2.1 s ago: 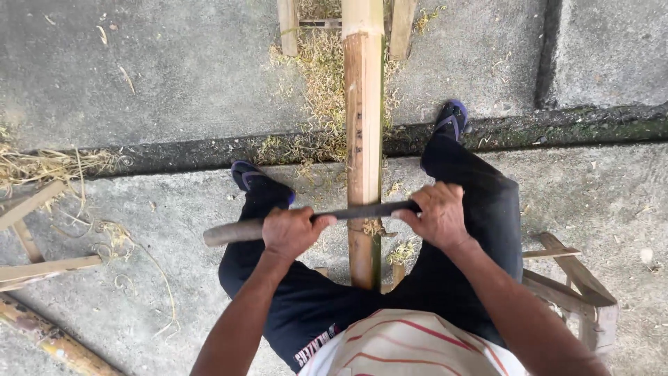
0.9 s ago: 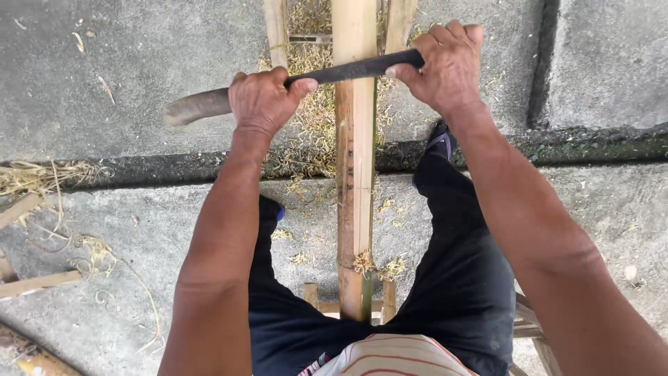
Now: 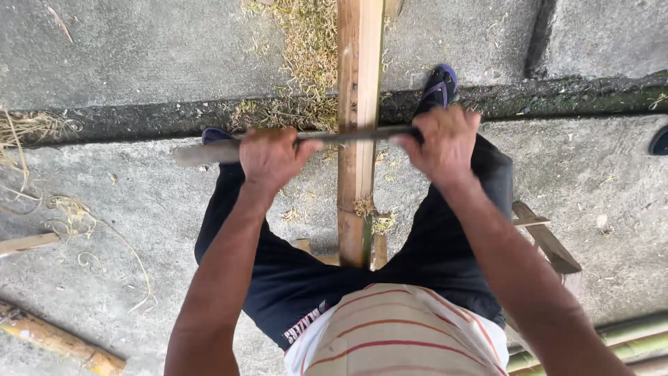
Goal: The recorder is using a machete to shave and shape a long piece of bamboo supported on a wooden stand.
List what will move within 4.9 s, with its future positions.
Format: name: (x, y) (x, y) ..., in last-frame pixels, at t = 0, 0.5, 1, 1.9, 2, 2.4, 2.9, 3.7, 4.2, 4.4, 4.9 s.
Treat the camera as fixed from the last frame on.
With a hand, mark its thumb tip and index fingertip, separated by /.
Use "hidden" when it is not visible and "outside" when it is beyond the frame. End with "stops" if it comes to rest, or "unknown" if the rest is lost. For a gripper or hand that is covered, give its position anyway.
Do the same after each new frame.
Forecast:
machete with wooden handle: (322, 138) (317, 208) (319, 166) (330, 143) (327, 115) (326, 111) (320, 77) (321, 185) (316, 162) (317, 175) (314, 171)
left hand: (320, 151)/(287, 160) (319, 200)/(291, 204) (325, 172)/(294, 181) (336, 138)/(299, 152) (331, 117)/(294, 133) (334, 118)/(295, 133) (336, 83)/(297, 105) (327, 182)/(298, 189) (323, 170)/(295, 178) (323, 171)/(294, 181) (322, 178)/(293, 188)
right hand: (388, 147)/(416, 134) (382, 189)/(407, 177) (391, 166)/(415, 152) (404, 137)/(429, 123) (402, 112)/(427, 100) (402, 107)/(426, 94) (401, 84)/(423, 77) (392, 173)/(414, 163) (388, 162)/(409, 147) (388, 164)/(410, 151) (388, 169)/(407, 151)

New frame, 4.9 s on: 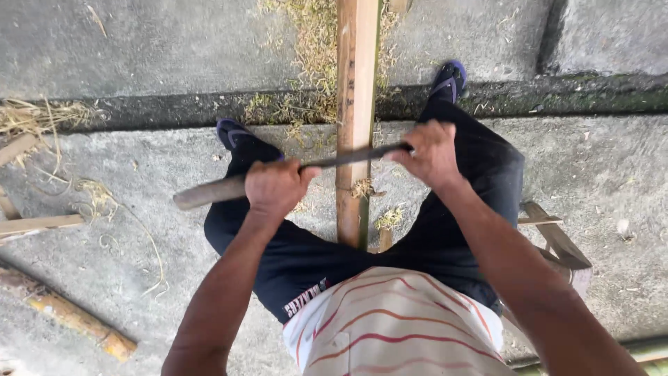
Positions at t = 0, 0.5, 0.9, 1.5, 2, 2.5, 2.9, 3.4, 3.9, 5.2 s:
machete with wooden handle: (313, 165) (317, 190) (316, 171) (311, 175) (285, 190) (278, 212) (277, 211) (273, 220) (295, 153) (334, 34)
small clump of bamboo shavings: (362, 188) (362, 188) (362, 188) (362, 188) (354, 202) (359, 205) (397, 142) hidden hidden hidden
left hand: (321, 172)/(293, 182) (321, 183)/(296, 189) (317, 180)/(294, 186) (317, 184)/(294, 189) (283, 211)/(275, 222) (279, 225)/(270, 227) (279, 224)/(271, 228) (276, 226)/(269, 232) (298, 159)/(282, 169) (276, 24)/(268, 33)
right hand: (386, 164)/(406, 146) (390, 158)/(406, 144) (388, 160)/(402, 148) (389, 155)/(400, 141) (346, 203)/(361, 178) (369, 185)/(371, 182) (405, 142)/(409, 130) (369, 185)/(372, 184) (375, 98)/(374, 49) (453, 10)/(448, 5)

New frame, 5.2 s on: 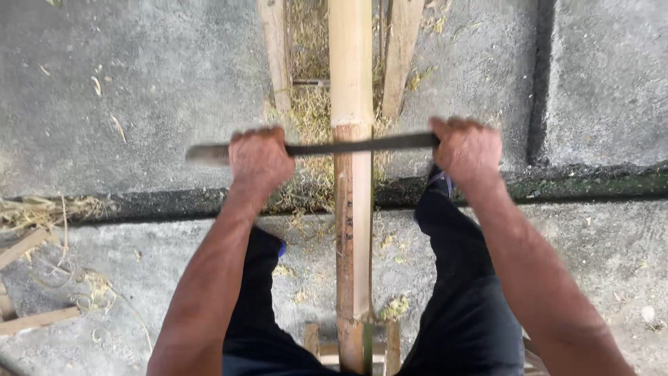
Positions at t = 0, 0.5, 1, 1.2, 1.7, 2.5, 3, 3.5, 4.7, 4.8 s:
machete with wooden handle: (334, 148) (330, 110) (333, 154) (330, 152) (334, 128) (336, 117) (330, 154) (324, 152) (319, 125) (319, 133)
left hand: (283, 140)/(275, 147) (282, 131)/(272, 137) (276, 146)/(271, 151) (277, 131)/(268, 142) (280, 141)/(274, 139) (282, 135)/(275, 133) (292, 143)/(278, 149) (284, 145)/(272, 142) (298, 128)/(291, 129) (295, 121)/(293, 125)
right hand: (440, 129)/(435, 125) (441, 132)/(434, 120) (438, 132)/(432, 127) (433, 121)/(428, 121) (436, 139)/(428, 133) (435, 132)/(429, 132) (425, 145)/(417, 136) (423, 141)/(413, 134) (402, 129)/(396, 123) (406, 132)/(398, 124)

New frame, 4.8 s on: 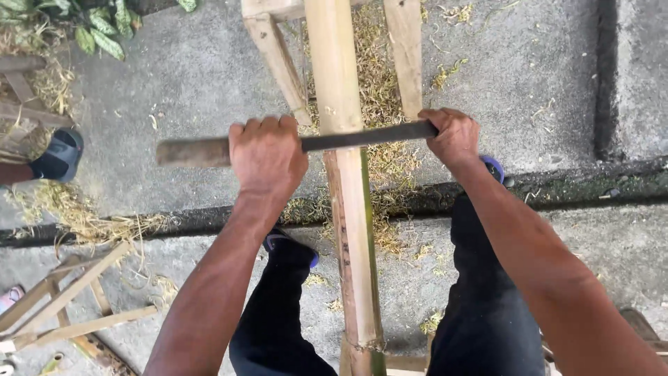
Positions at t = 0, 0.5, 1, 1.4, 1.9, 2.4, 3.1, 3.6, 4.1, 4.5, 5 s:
machete with wooden handle: (324, 142) (322, 140) (330, 151) (322, 156) (326, 148) (322, 107) (328, 137) (326, 130) (317, 122) (318, 153) (317, 262)
left hand: (287, 137)/(285, 141) (288, 158)/(275, 157) (286, 147)/(277, 147) (282, 145)/(274, 151) (283, 145)/(277, 148) (285, 133)/(274, 129) (302, 164)/(282, 177) (300, 159)/(274, 169) (314, 132)/(284, 147) (298, 174)/(277, 184) (298, 280)/(288, 272)
right hand: (430, 129)/(420, 122) (437, 133)/(427, 122) (442, 118)/(433, 115) (435, 130)/(427, 126) (448, 119)/(437, 111) (443, 86)/(442, 72) (417, 124)/(425, 108) (418, 130)/(420, 112) (406, 126)/(412, 121) (401, 143)/(417, 125) (394, 254)/(409, 229)

